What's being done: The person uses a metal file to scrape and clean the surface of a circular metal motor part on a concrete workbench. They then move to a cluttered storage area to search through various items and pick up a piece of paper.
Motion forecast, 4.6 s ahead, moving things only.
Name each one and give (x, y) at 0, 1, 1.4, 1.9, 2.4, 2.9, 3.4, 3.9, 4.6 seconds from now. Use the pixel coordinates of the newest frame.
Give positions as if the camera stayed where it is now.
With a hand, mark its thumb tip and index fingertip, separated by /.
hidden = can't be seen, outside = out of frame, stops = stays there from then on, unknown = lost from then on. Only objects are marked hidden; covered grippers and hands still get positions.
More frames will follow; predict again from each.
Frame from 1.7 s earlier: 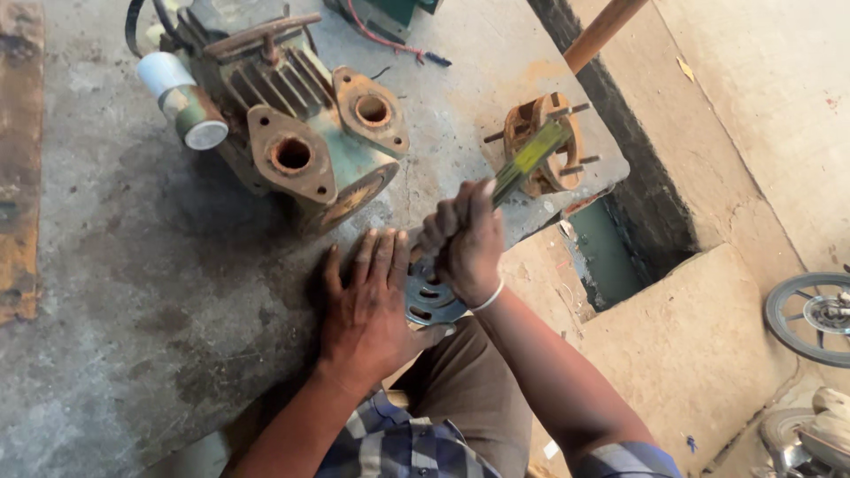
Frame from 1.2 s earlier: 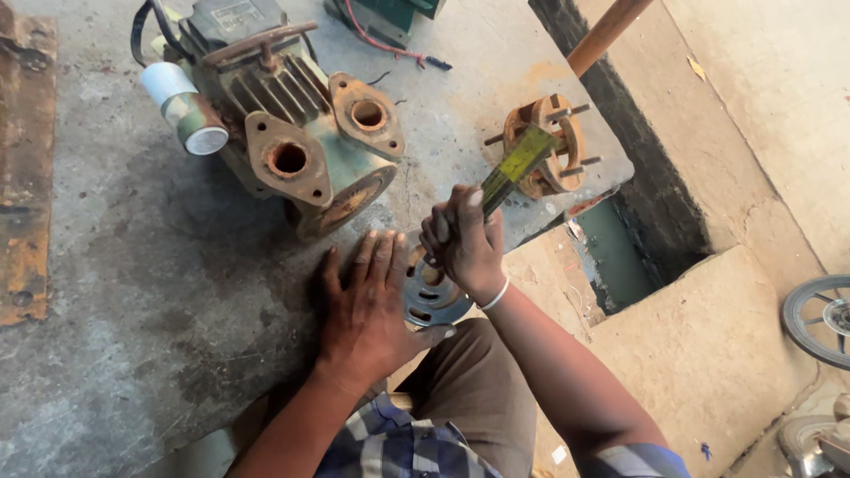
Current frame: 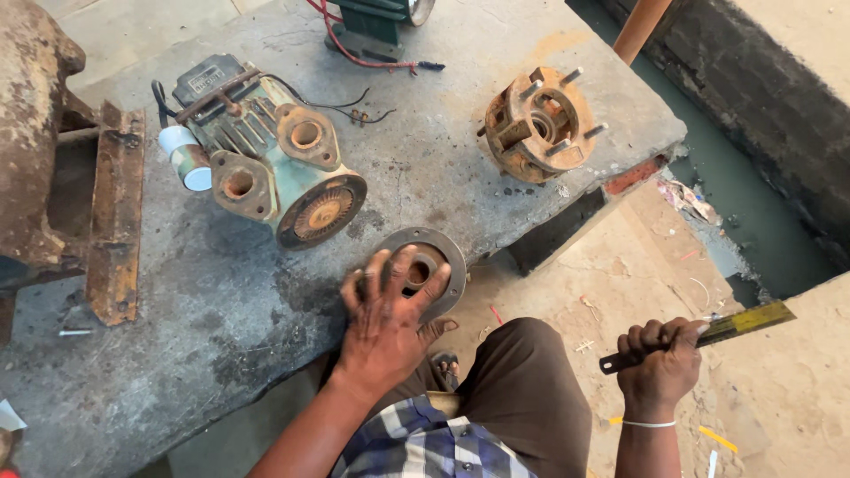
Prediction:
round slotted metal plate: (420, 272) (412, 274) (407, 272) (410, 273) (406, 271) (397, 272) (402, 265) stops
flat yellow-black metal file blade: (699, 335) (595, 274) (533, 297) (535, 281) (528, 251) (487, 196) (469, 203) (475, 193) (482, 206)
left hand: (454, 327)/(444, 269) (446, 334)/(393, 235) (443, 322)/(386, 233) (440, 315)/(388, 234) (435, 316)/(388, 237) (434, 319)/(383, 221) (431, 311)/(381, 232) stops
right hand: (708, 320)/(669, 341) (604, 292)/(550, 292) (501, 257)/(489, 290) (470, 261)/(494, 283) (474, 230)/(481, 250) (488, 178)/(477, 227) (478, 173)/(469, 225) (488, 185)/(479, 227) (490, 184)/(475, 227)

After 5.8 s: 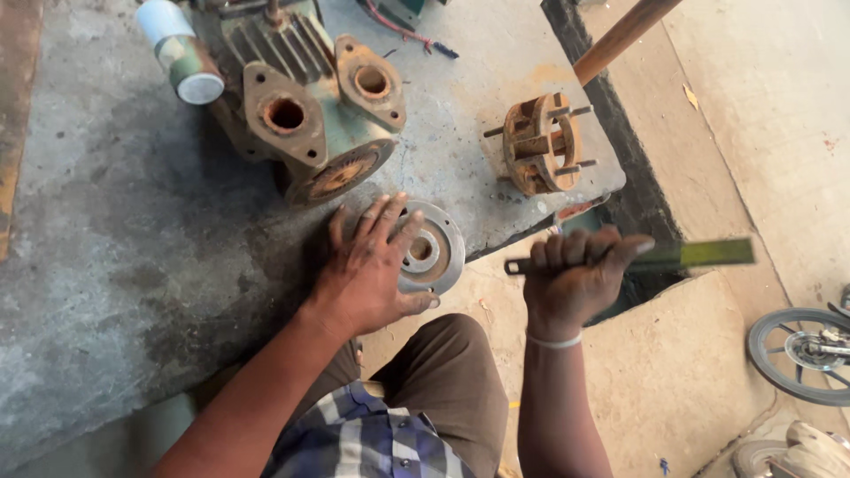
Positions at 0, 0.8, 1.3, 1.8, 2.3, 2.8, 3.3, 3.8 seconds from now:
flat yellow-black metal file blade: (632, 258) (603, 225) (584, 196) (579, 199) (574, 203) (552, 202) (530, 218) (525, 211)
right hand: (639, 248)/(584, 269) (583, 214)/(534, 243) (542, 186)/(508, 215) (549, 181)/(509, 210) (550, 184)/(508, 217) (555, 183)/(514, 221) (547, 204)/(504, 228) (541, 192)/(500, 220)

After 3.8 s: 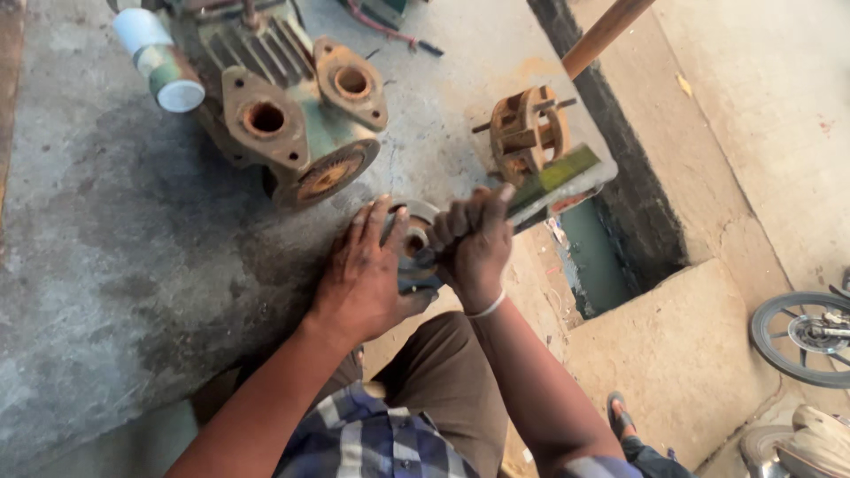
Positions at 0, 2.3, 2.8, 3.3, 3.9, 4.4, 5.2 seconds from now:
flat yellow-black metal file blade: (514, 206) (577, 319) (582, 230) (535, 201) (546, 194) (560, 207) (515, 208)
right hand: (528, 186)/(490, 215) (577, 303)/(555, 323) (582, 219)/(538, 249) (516, 190)/(483, 216) (519, 179)/(487, 208) (530, 184)/(490, 216) (519, 191)/(487, 214)

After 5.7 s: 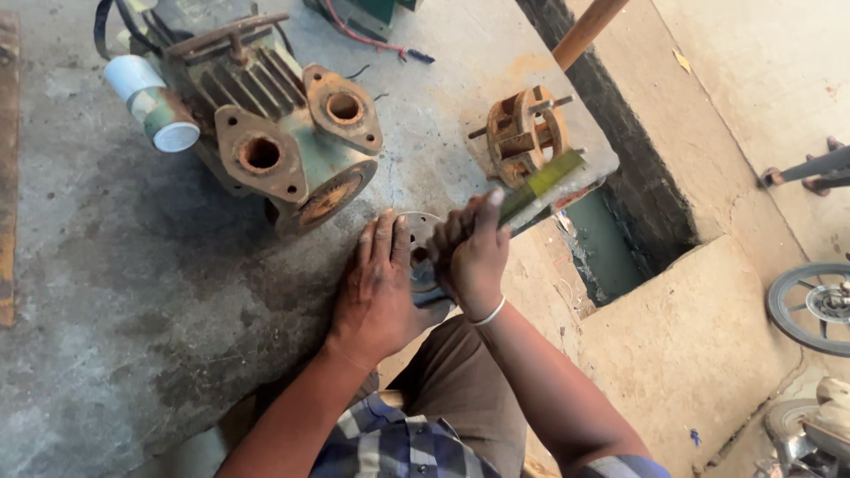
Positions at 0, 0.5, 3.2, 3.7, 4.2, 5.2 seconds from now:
flat yellow-black metal file blade: (507, 210) (506, 210) (594, 337) (588, 326) (554, 280) (559, 180)
right hand: (521, 192)/(491, 225) (529, 189)/(497, 229) (597, 350)/(565, 344) (606, 333)/(558, 333) (567, 304)/(535, 299) (541, 155)/(510, 194)

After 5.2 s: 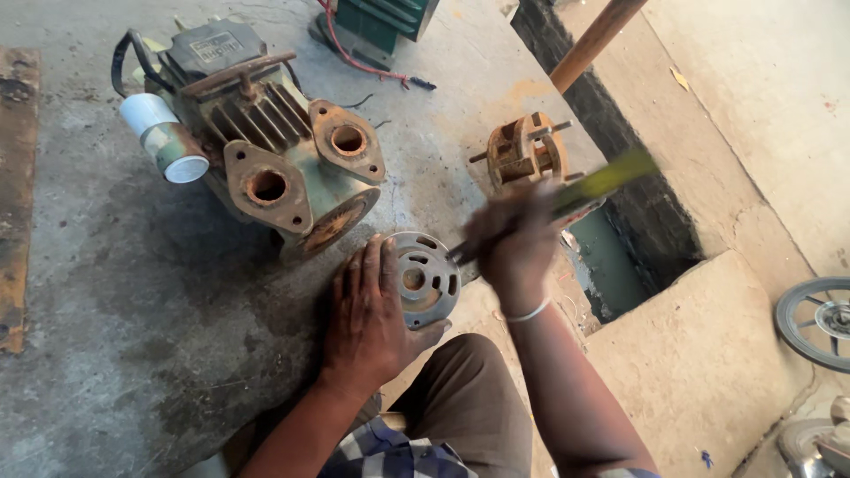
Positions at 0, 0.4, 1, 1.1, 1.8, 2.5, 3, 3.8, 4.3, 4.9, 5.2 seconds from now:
flat yellow-black metal file blade: (554, 206) (490, 208) (561, 216) (519, 208) (515, 269) (524, 310) (535, 313) (515, 304) (515, 292) (521, 304) (528, 309)
right hand: (535, 182)/(506, 219) (495, 184)/(475, 218) (529, 189)/(507, 219) (533, 187)/(511, 221) (516, 282)/(523, 239) (474, 299)/(451, 272) (475, 297)/(449, 272) (463, 287)/(442, 261) (471, 283)/(442, 259) (467, 282)/(444, 263) (469, 293)/(450, 271)

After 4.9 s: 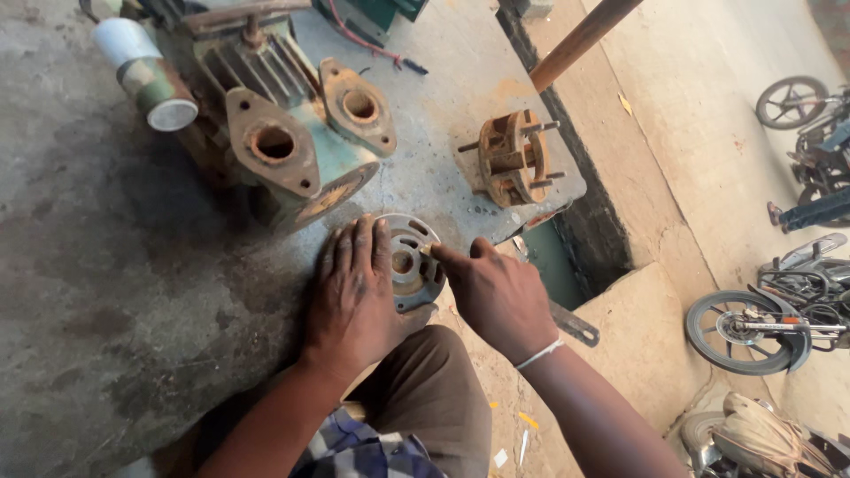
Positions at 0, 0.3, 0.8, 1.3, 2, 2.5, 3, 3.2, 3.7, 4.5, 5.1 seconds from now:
flat yellow-black metal file blade: (509, 293) (514, 299) (500, 323) (513, 301) (508, 307) (510, 313) (505, 292) (514, 304) (556, 311) (537, 299) (512, 300)
right hand: (456, 271)/(433, 252) (458, 282)/(438, 260) (449, 298)/(433, 270) (454, 283)/(433, 261) (453, 279)/(432, 251) (458, 292)/(440, 263) (458, 280)/(434, 249) (462, 287)/(441, 261) (475, 285)/(453, 255) (465, 278)/(446, 257) (466, 275)/(445, 256)

